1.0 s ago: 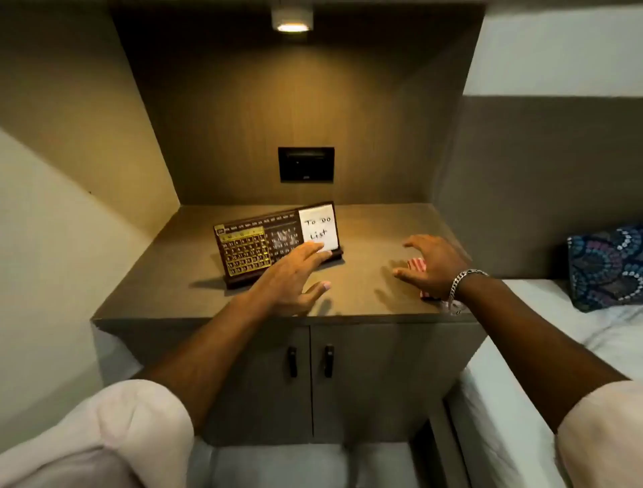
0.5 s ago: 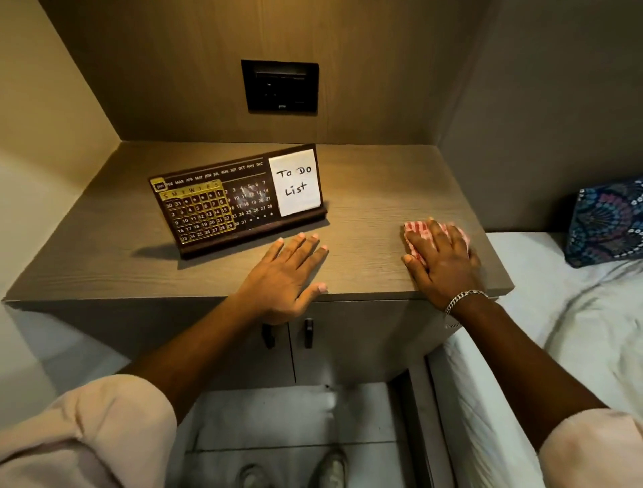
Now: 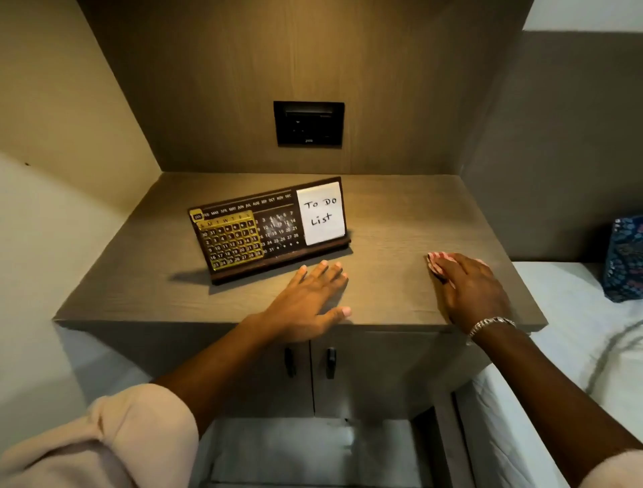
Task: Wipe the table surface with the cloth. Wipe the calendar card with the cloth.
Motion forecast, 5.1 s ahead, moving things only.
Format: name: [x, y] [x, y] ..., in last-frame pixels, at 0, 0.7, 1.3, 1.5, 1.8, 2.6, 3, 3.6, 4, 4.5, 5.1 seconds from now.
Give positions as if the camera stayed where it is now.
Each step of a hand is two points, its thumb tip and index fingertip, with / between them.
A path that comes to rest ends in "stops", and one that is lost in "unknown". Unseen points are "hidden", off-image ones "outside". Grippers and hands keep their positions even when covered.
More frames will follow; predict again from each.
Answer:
red and white checkered cloth: [447, 268] [318, 253] [291, 227] [273, 230] [289, 234] [289, 234] [285, 233] [278, 228] [284, 228] [260, 240] [287, 228]
left hand: [349, 307]/[346, 270] [260, 210]/[289, 175] [264, 217]/[295, 182] [262, 213]/[297, 182] [265, 218]/[299, 184] stops
right hand: [443, 280]/[440, 255] [320, 251]/[328, 232] [289, 229]/[301, 210] [266, 232]/[282, 215] [288, 238]/[299, 217] [285, 240]/[293, 220] [281, 242]/[289, 223] [268, 245]/[277, 224] [272, 243]/[284, 221] [250, 252]/[262, 230] [281, 244]/[290, 221]

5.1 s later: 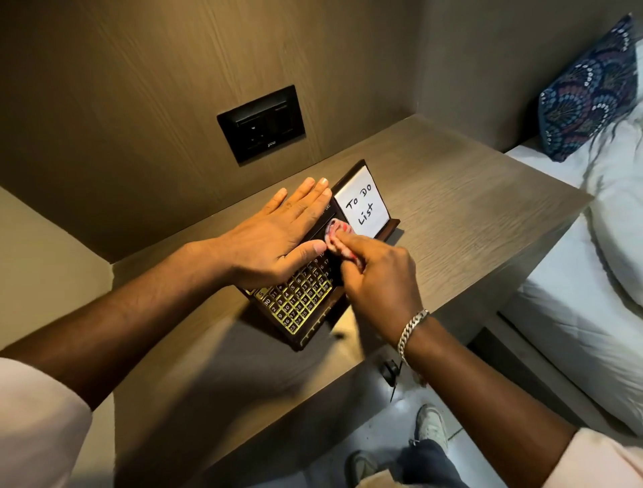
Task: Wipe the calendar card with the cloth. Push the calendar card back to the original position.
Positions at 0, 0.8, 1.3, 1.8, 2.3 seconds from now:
red and white checkered cloth: [341, 239] [362, 276] [475, 193] [497, 193] [519, 195]
brown desk calendar with to-do note: [316, 257] [323, 257] [343, 256] [360, 247] [333, 236]
left hand: [324, 243]/[328, 189] [327, 241]/[332, 184] [328, 236]/[310, 184] [300, 243]/[231, 201] [260, 308]/[251, 287]
right hand: [346, 259]/[338, 230] [366, 267]/[357, 247] [484, 208]/[470, 186] [474, 217]/[474, 169] [399, 216]/[389, 200]

